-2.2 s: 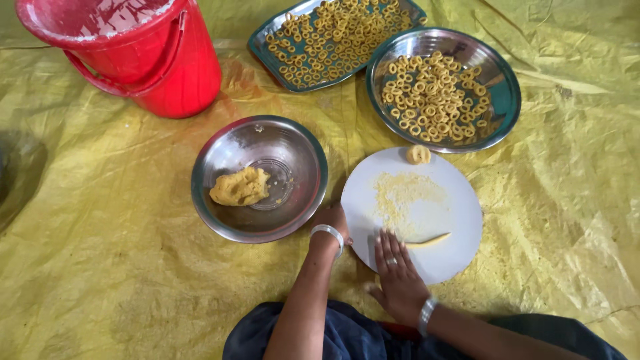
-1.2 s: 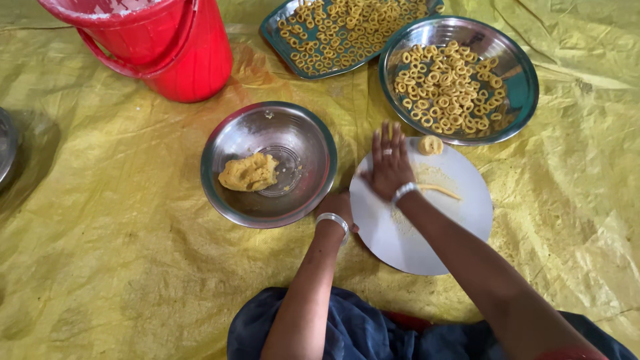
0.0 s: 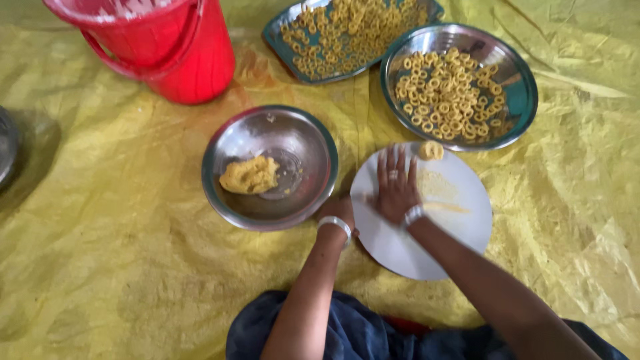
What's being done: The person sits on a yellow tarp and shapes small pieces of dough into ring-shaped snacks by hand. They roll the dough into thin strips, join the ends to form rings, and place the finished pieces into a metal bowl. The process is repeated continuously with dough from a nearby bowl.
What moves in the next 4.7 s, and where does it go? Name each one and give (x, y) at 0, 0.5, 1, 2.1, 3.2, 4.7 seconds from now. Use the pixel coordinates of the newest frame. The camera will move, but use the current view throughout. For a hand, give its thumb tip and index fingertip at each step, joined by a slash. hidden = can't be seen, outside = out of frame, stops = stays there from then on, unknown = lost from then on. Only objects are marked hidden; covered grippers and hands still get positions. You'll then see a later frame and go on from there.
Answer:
long yellow dough strip: (426, 205) (423, 232) (421, 219) (421, 197) (428, 190) (421, 219)
left hand: (352, 228)/(348, 206) (350, 212)/(349, 201) (351, 224)/(346, 203) (353, 229)/(350, 216) (351, 227)/(348, 215) (348, 175)/(342, 157)
right hand: (361, 197)/(384, 153) (365, 238)/(376, 199) (370, 211)/(384, 171) (356, 195)/(370, 153) (368, 183)/(384, 143) (400, 260)/(411, 215)

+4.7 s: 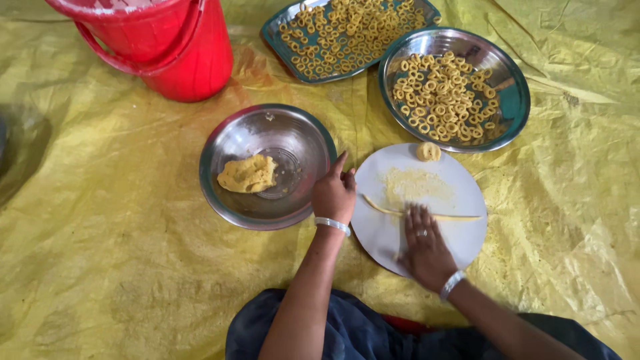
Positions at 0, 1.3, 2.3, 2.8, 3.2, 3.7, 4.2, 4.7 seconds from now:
long yellow dough strip: (420, 216) (424, 202) (414, 200) (413, 224) (411, 225) (424, 228) (454, 194) (431, 177)
left hand: (352, 170)/(345, 152) (361, 174)/(355, 154) (356, 170)/(348, 148) (359, 175)/(353, 155) (353, 199)/(355, 199) (424, 213)/(423, 204) (453, 211)/(461, 220) (454, 207)/(444, 184)
right hand: (398, 256)/(410, 211) (374, 229)/(394, 193) (371, 223)/(387, 187) (395, 237)/(405, 189) (472, 240)/(473, 223) (431, 227)/(433, 203) (514, 202)/(518, 187) (477, 228)/(477, 217)

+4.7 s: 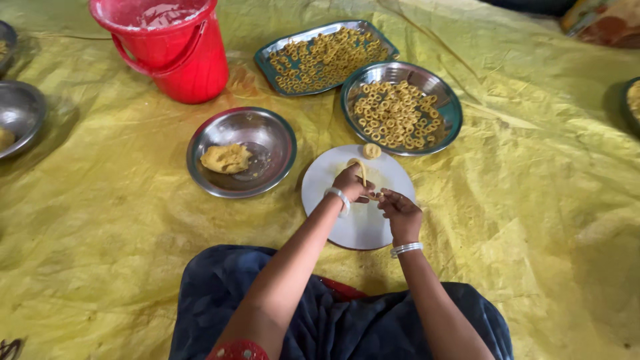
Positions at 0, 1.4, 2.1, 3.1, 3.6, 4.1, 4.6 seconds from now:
long yellow dough strip: (361, 167) (362, 168) (365, 170) (365, 170) (365, 170) (366, 173) (352, 199)
small dough ring: hidden (363, 208) (361, 213) (388, 94) hidden hidden hidden
left hand: (371, 187)/(366, 170) (361, 207)/(355, 189) (359, 207)/(353, 189) (391, 98)/(392, 95) (331, 185)/(337, 177) (351, 177)/(348, 176) (320, 175)/(321, 171)
right hand: (383, 199)/(385, 192) (372, 203)/(370, 198) (386, 206)/(376, 196) (406, 197)/(402, 192) (404, 200)/(399, 193) (378, 209)/(380, 205) (389, 202)/(388, 196)

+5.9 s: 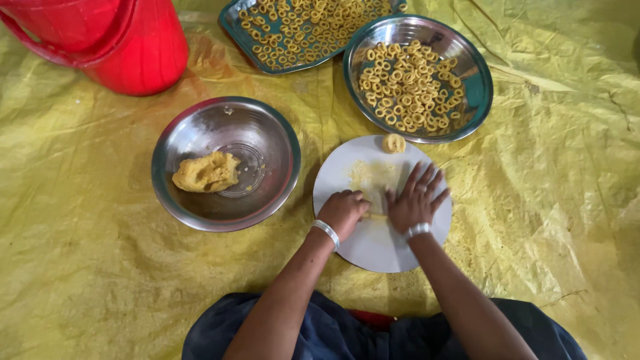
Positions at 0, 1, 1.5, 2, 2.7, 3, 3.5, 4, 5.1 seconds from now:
long yellow dough strip: (376, 216) (368, 207) (369, 205) (368, 204) (365, 205) (367, 207) (350, 198) (348, 191) (337, 195)
left hand: (358, 217)/(365, 209) (345, 208)/(353, 207) (346, 208)/(355, 206) (347, 202)/(354, 199) (351, 194)/(362, 176) (355, 194)/(365, 176) (378, 229)/(375, 233) (379, 195)/(382, 191) (386, 208)/(377, 180)
right hand: (389, 190)/(423, 166) (373, 229)/(394, 194) (379, 218)/(399, 183) (393, 204)/(416, 176) (375, 248)/(396, 214) (379, 235)/(404, 201) (390, 221)/(392, 214) (408, 206)/(407, 199) (396, 215)/(397, 194)

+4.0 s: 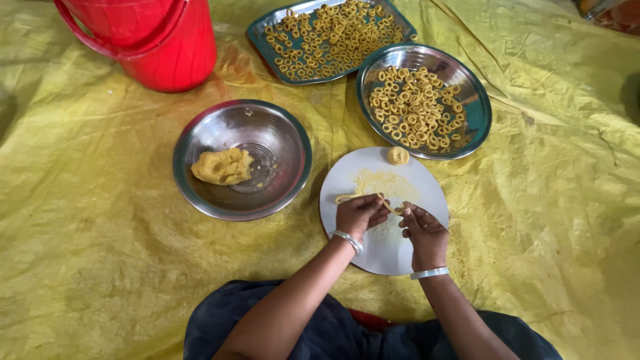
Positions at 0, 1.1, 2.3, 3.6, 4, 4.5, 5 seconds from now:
long yellow dough strip: (350, 197) (339, 199) (342, 197) (369, 210) (364, 210) (359, 204) (366, 211)
left hand: (379, 201)/(382, 199) (386, 214)/(378, 188) (381, 212)/(382, 205) (369, 193)/(371, 187) (353, 192)/(355, 176) (354, 169)/(318, 138) (351, 199)/(355, 189)
right hand: (406, 213)/(405, 207) (395, 219)/(397, 200) (406, 216)/(396, 212) (418, 183)/(416, 176) (394, 198)/(395, 185) (375, 219)/(379, 204) (400, 206)/(398, 202)

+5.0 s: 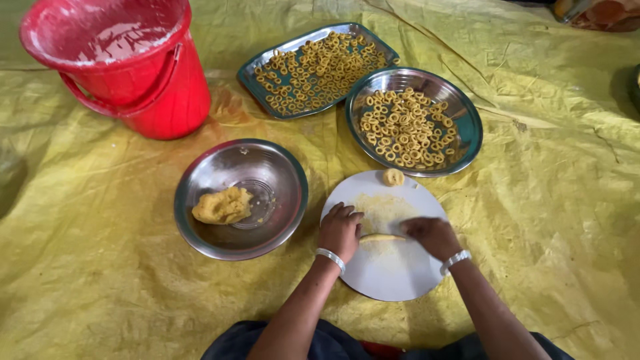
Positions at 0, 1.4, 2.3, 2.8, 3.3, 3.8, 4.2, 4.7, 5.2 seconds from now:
long yellow dough strip: (376, 237) (381, 237) (367, 232) (359, 229) stops
short yellow dough strip: hidden hidden (404, 232) (400, 266) (417, 277) (410, 270) (421, 274) (419, 276) hidden
left hand: (358, 226)/(362, 216) (373, 238)/(374, 238) (359, 228)/(367, 219) (351, 223)/(356, 206) (355, 263)/(343, 208) (345, 255)/(332, 203) (349, 262)/(339, 207) stops
right hand: (410, 228)/(408, 224) (402, 241)/(393, 235) (409, 231)/(413, 214) (371, 265)/(394, 231) (375, 287)/(390, 245) (368, 278)/(380, 239) (377, 270)/(393, 232) (370, 283)/(380, 237) (377, 271)/(390, 231)

